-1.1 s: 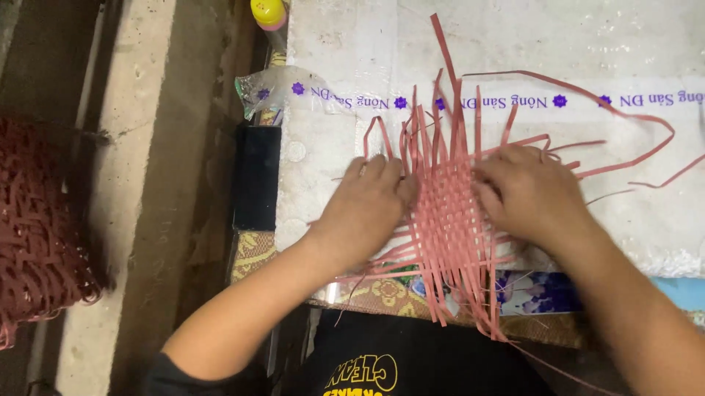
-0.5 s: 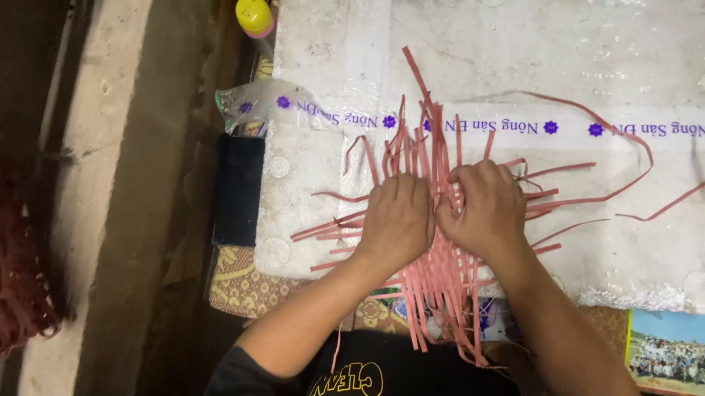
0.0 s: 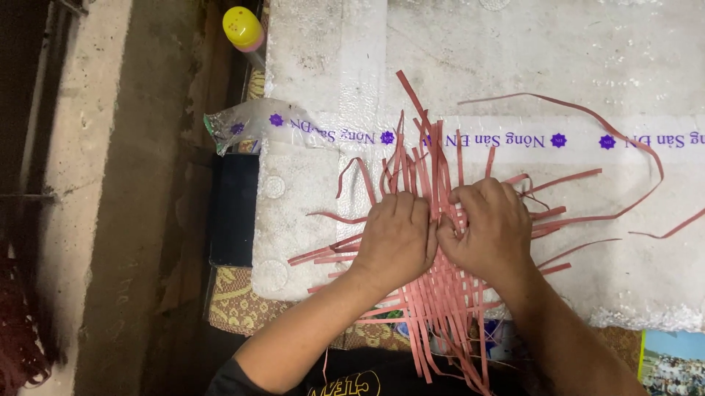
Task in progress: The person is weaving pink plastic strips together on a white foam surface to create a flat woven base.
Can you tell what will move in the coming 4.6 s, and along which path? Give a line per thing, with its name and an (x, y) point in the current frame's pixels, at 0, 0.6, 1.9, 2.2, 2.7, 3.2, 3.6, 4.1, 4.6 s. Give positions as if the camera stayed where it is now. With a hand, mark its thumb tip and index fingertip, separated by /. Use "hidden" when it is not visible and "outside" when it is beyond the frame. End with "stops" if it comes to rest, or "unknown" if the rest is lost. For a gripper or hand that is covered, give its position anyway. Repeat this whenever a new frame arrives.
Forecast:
left hand: (434, 225)/(421, 211) (433, 226)/(433, 214) (445, 222)/(460, 203) (446, 220)/(462, 202) (449, 223)/(461, 203) (454, 222)/(468, 201) (475, 198)/(488, 190) (488, 207)/(488, 198) (481, 200)/(480, 196)
right hand: (447, 218)/(454, 202) (463, 238)/(470, 218) (485, 258)/(462, 218) (489, 291)/(472, 242) (478, 285)/(485, 225) (485, 277)/(485, 225) (477, 282)/(482, 234) (466, 242)/(477, 225) (467, 241)/(476, 224)

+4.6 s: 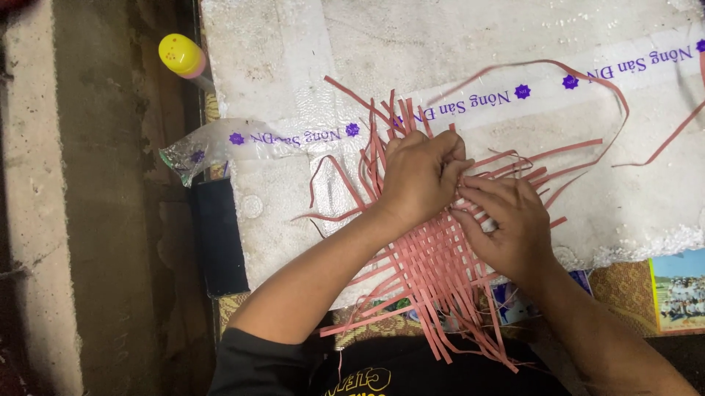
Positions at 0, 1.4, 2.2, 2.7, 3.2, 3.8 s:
pink woven plastic strip base: (431, 234) (434, 237) (436, 248) (455, 264) (437, 241) (415, 238)
left hand: (459, 168)/(456, 164) (450, 167)/(462, 148) (441, 214)/(468, 184) (426, 214)/(424, 180) (399, 224)/(383, 201) (401, 222)/(383, 190)
right hand: (454, 212)/(459, 193) (454, 212)/(454, 190) (495, 365)/(495, 317) (527, 307)/(531, 272) (526, 215)/(524, 188) (429, 212)/(424, 192)

